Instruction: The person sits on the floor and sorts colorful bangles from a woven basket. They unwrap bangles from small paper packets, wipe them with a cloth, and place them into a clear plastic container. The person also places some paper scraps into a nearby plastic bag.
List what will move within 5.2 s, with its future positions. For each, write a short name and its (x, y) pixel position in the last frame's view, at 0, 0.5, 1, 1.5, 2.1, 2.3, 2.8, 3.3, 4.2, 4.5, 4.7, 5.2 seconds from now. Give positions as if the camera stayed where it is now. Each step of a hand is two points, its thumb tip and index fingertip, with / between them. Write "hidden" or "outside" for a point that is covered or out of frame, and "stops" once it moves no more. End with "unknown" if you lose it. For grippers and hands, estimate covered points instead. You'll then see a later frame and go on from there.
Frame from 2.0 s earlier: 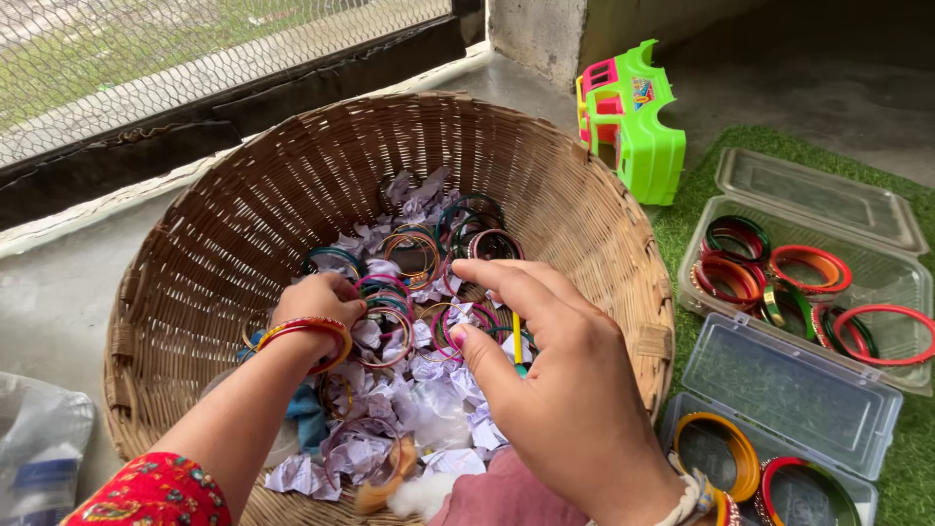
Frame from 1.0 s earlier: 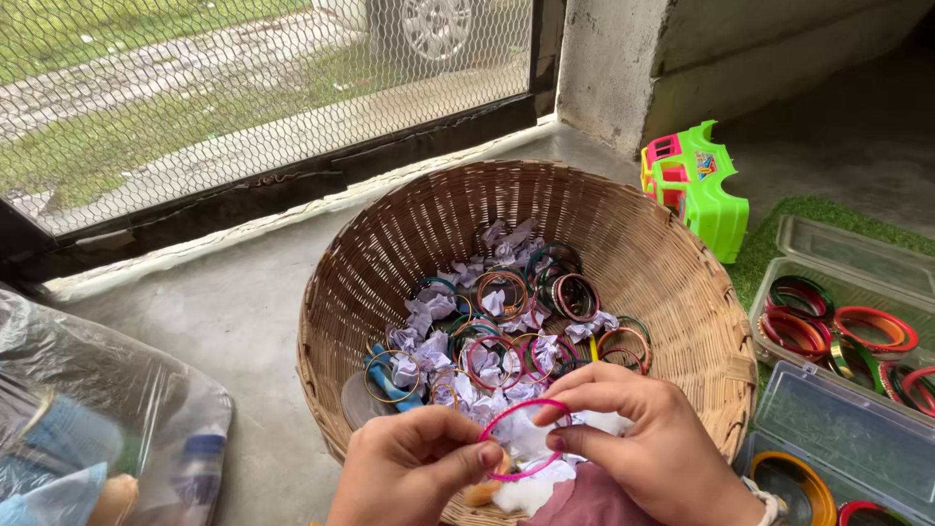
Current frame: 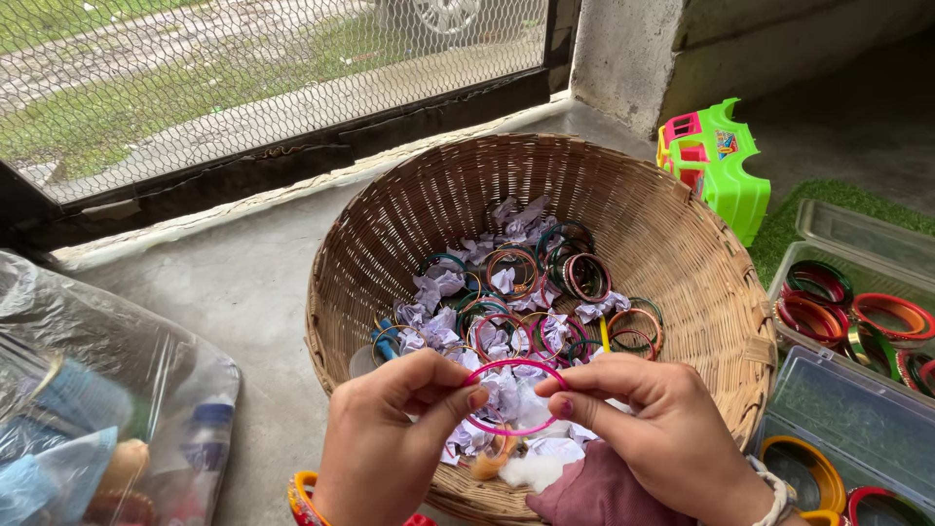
thin pink bangle: (516, 397) (527, 383) (527, 381) (392, 287) outside (23, 378) hidden hidden (194, 403) stops
thin red bangle: hidden hidden hidden hidden hidden hidden hidden hidden hidden (495, 343) (499, 336) (515, 379)
left hand: (479, 394)/(467, 385) (488, 412)/(487, 369) (490, 413)/(493, 377) (330, 342)/(310, 278) outside outside (46, 410)/(69, 371) outside/(22, 335) (478, 321)/(475, 319) (468, 330)/(472, 321) (487, 344)/(483, 320) (470, 379)/(473, 368)
right hand: (562, 408)/(548, 394) (579, 391)/(558, 377) (580, 390)/(559, 373) (564, 392)/(553, 347) (432, 493)/(412, 431) (381, 517)/(358, 451) (381, 521)/(357, 458) (468, 456)/(445, 395) (626, 344)/(624, 302) (627, 336)/(625, 299) (601, 362)/(600, 318) (578, 403)/(563, 370)

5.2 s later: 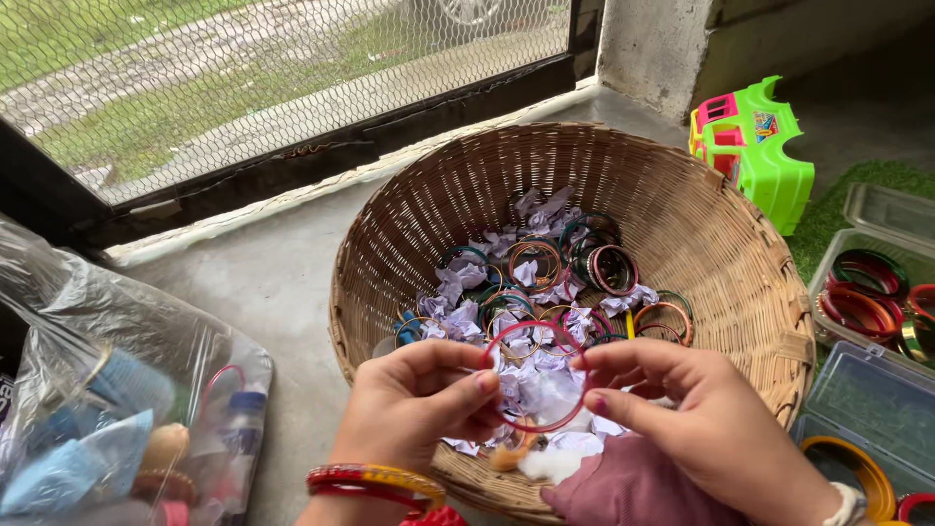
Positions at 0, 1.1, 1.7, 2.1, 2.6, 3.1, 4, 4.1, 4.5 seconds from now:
thin red bangle: (535, 377) (577, 391) (179, 307) outside hidden hidden hidden hidden hidden
left hand: (486, 377)/(490, 366) (527, 404)/(526, 394) (138, 318)/(136, 290) outside (81, 373)/(101, 341) (84, 373)/(129, 343) (112, 339)/(118, 283) (157, 327)/(161, 267) (414, 317)/(425, 277)
right hand: (600, 404)/(585, 369) (627, 405)/(614, 383) (553, 451)/(554, 363) (494, 472)/(483, 402) (489, 471)/(479, 395) (546, 454)/(540, 361) (592, 421)/(593, 341) (631, 391)/(637, 317) (719, 344)/(729, 280)

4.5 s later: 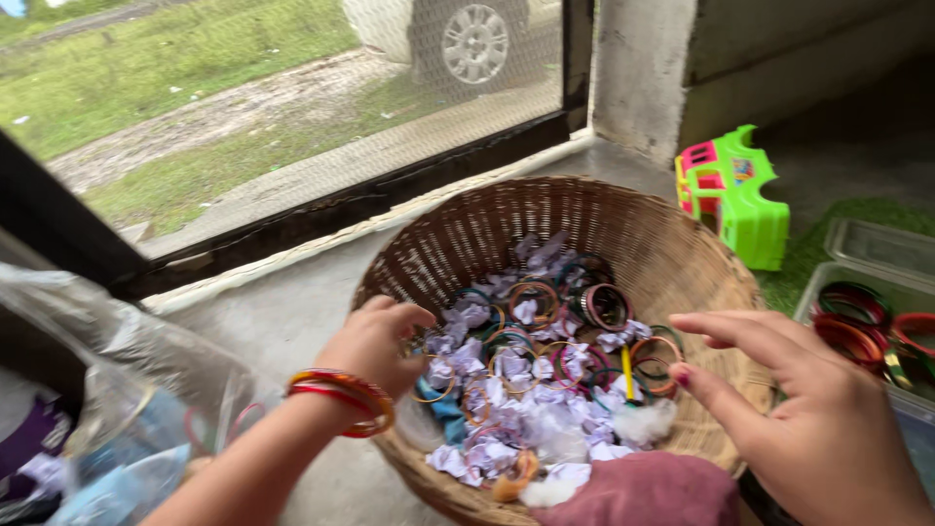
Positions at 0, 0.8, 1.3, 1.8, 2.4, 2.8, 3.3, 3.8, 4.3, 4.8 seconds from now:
dark green hair claw clip: hidden hidden hidden hidden (479, 324) (523, 360) (568, 374) (643, 320) (618, 349) (541, 423)
mauve cloth: (646, 492) (646, 492) (646, 492) (646, 492) (646, 492) (646, 492) (646, 492) (670, 472) (535, 297) (526, 295)
thin teal bangles: (473, 309) (473, 309) hidden hidden (492, 325) (486, 353) (506, 368) (483, 413) stops
left hand: (419, 358)/(429, 322) (475, 344)/(482, 332) (489, 328)/(487, 317) (473, 339)/(479, 334) (454, 330)/(464, 322) (485, 369)/(493, 360) (494, 379)/(483, 358) (627, 512)/(638, 489) (489, 374)/(473, 349) (526, 341)/(519, 301)
right hand: (685, 376)/(689, 319) (699, 342)/(698, 296) (680, 352)/(682, 305) (670, 357)/(671, 310) (666, 370)/(661, 321) (584, 399)/(582, 343) (609, 404)/(596, 369) (683, 355)/(658, 322) (645, 386)/(648, 316) (563, 460)/(570, 366)

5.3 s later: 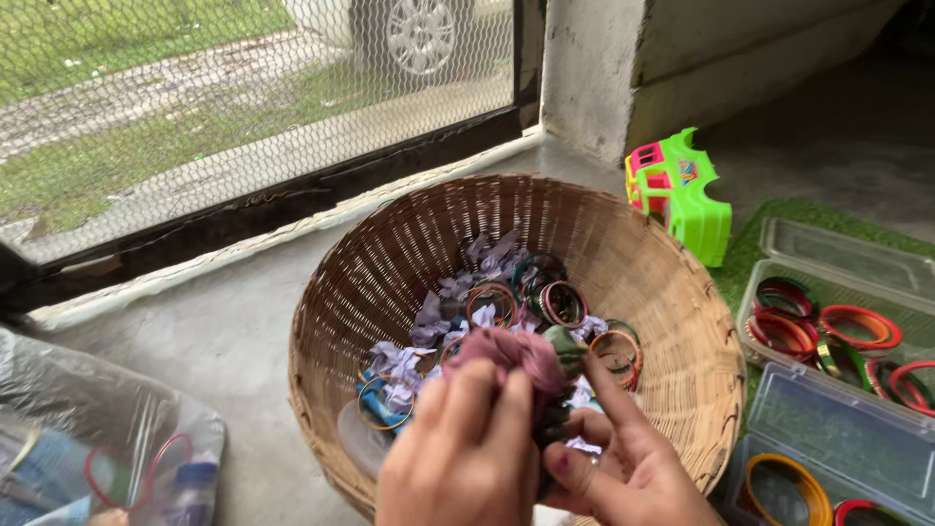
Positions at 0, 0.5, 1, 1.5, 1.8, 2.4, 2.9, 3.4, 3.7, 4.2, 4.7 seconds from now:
dark green hair claw clip: (558, 383) (578, 381) (524, 419) (520, 418) (518, 418) (527, 451) (532, 450) (536, 449) (556, 370) (536, 447) (670, 326)
mauve cloth: (504, 362) (534, 361) (426, 339) (534, 382) (468, 380) (498, 385) (567, 386) (529, 381) (578, 442) (540, 374) (521, 422)
left hand: (520, 422)/(517, 365) (537, 438)/(534, 374) (381, 365)/(382, 333) (521, 421)/(490, 331) (450, 368)/(447, 330) (518, 419)/(481, 383) (539, 416)/(536, 351) (505, 411)/(526, 348) (543, 435)/(542, 405) (511, 395)/(529, 328) (511, 445)/(526, 385)
right hand: (561, 460)/(580, 359) (576, 426)/(606, 343) (564, 444)/(551, 368) (563, 447)/(553, 392) (544, 477)/(542, 393) (559, 454)/(532, 402) (597, 430)/(567, 387) (583, 416)/(551, 396) (615, 411)/(589, 386) (580, 414)/(543, 380) (722, 345)/(644, 313)

